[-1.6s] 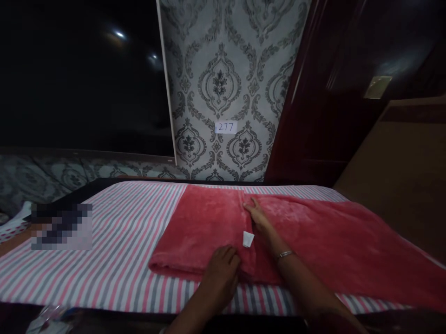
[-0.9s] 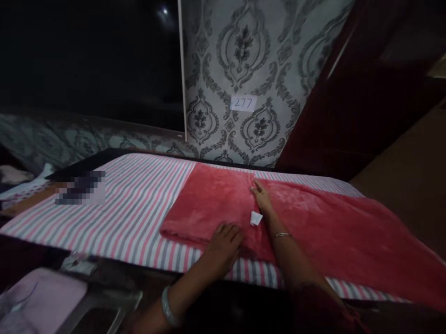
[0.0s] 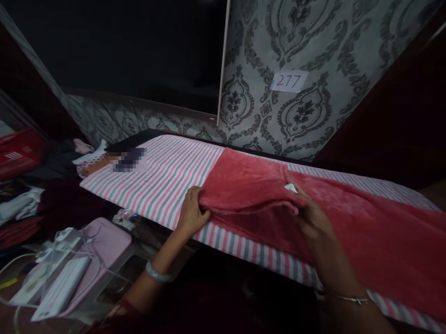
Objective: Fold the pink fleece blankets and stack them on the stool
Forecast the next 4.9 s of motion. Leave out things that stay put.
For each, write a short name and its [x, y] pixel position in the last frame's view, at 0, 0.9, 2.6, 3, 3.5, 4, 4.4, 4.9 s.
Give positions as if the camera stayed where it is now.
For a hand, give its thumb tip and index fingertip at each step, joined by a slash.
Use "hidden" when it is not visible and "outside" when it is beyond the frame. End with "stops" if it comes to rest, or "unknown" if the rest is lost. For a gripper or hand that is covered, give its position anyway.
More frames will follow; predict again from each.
pink fleece blanket with white label: [317, 212] [303, 201] [252, 173] [244, 173] [224, 159] [234, 170] [257, 182] [278, 200]
left hand: [207, 209]/[205, 190] [190, 207]/[193, 197] [197, 199]/[192, 194] [191, 195]/[189, 191] [169, 183]/[167, 180] [165, 184]/[163, 184] [166, 183]/[162, 181] [230, 215]/[234, 197]
right hand: [287, 193]/[287, 175] [284, 216]/[281, 206] [223, 153]/[228, 154] [219, 149]/[223, 152] [208, 135]/[208, 136] [205, 149]/[205, 148] [249, 157]/[248, 152] [243, 158]/[245, 149]

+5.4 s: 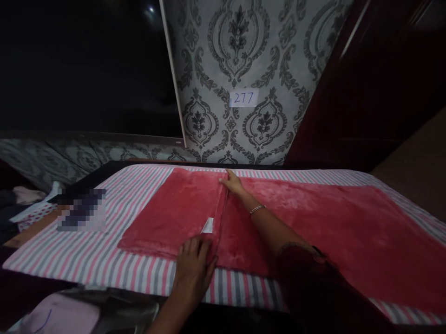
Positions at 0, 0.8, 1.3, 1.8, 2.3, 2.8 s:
pink fleece blanket with white label: [265, 230] [265, 223] [275, 223] [275, 223] [275, 223] [280, 225]
left hand: [211, 253]/[211, 241] [208, 222]/[208, 219] [214, 217]/[219, 204] [218, 214]/[217, 197] [222, 216]/[220, 199] [245, 203]/[241, 197]
right hand: [221, 180]/[221, 170] [213, 215]/[209, 197] [212, 218]/[208, 202] [219, 219]/[210, 206] [337, 224]/[336, 211] outside

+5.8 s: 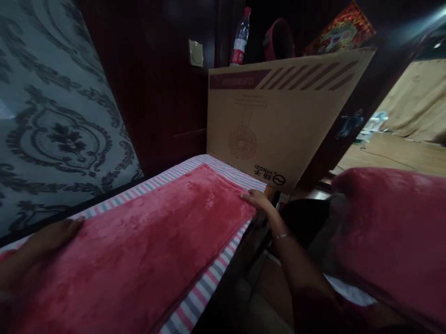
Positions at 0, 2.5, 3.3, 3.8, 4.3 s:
pink fleece blanket with white label: [122, 260] outside outside outside outside
right hand: [240, 194]/[244, 197] outside outside outside [193, 289]/[198, 255]

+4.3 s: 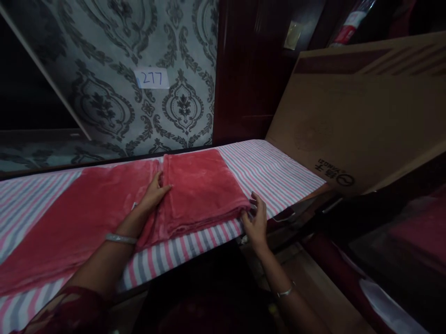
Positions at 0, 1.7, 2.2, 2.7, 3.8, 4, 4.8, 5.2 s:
pink fleece blanket with white label: [155, 202] [151, 201] [154, 205] [152, 203] [160, 196] [158, 197] [159, 206] [164, 209]
left hand: [173, 184]/[164, 169] [166, 218]/[172, 193] [175, 174]/[172, 162] [174, 165]/[169, 155] [217, 152]/[214, 153] [218, 154]/[215, 155] [166, 163]/[166, 153] [179, 175]/[179, 166]
right hand: [245, 210]/[253, 193] [246, 209]/[244, 193] [248, 211]/[242, 196] [248, 209]/[239, 197] [246, 214]/[243, 199] [247, 213]/[243, 198] [228, 192]/[224, 174] [219, 207]/[216, 192]

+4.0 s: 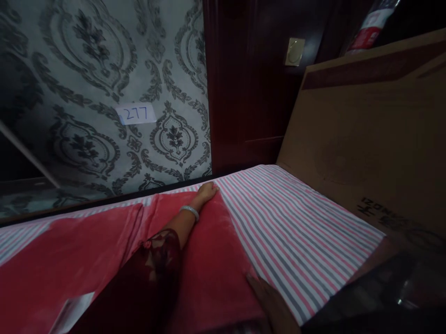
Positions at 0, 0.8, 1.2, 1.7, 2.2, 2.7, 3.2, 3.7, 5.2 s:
pink fleece blanket with white label: [132, 260] [127, 281] [141, 276] [138, 276] [130, 279] [120, 289] [106, 302] [106, 302] [127, 292]
left hand: [219, 188]/[216, 190] [150, 209]/[153, 194] [165, 223]/[168, 209] [144, 240]/[165, 227] [142, 237]/[161, 229] [140, 239]/[158, 230] [159, 229]/[164, 212] [166, 230]/[164, 215] [121, 217]/[114, 222]
right hand: [259, 305]/[249, 277] [215, 292]/[210, 251] [211, 289]/[208, 258] outside outside outside [170, 252]/[169, 225] [191, 234]/[193, 219] [203, 203]/[208, 195]

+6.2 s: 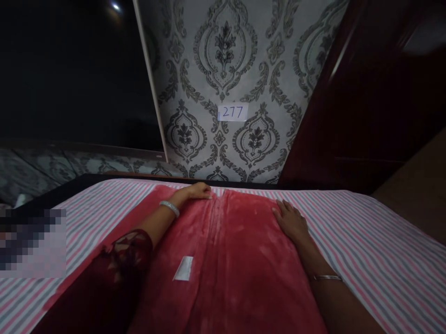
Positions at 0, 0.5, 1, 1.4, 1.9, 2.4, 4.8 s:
pink fleece blanket with white label: [209, 255] [210, 257] [211, 258] [209, 257] [213, 256] [203, 262] [185, 265]
left hand: [213, 200]/[206, 197] [209, 193]/[207, 196] [170, 189]/[167, 193] [163, 189]/[160, 190] [158, 189]/[153, 193] [119, 244]/[124, 238] [57, 296]/[41, 278]
right hand: [273, 208]/[277, 201] [274, 208]/[277, 201] [275, 208]/[278, 200] [215, 207]/[212, 195] [206, 213]/[205, 203] [194, 207]/[194, 195] [154, 177]/[151, 181]

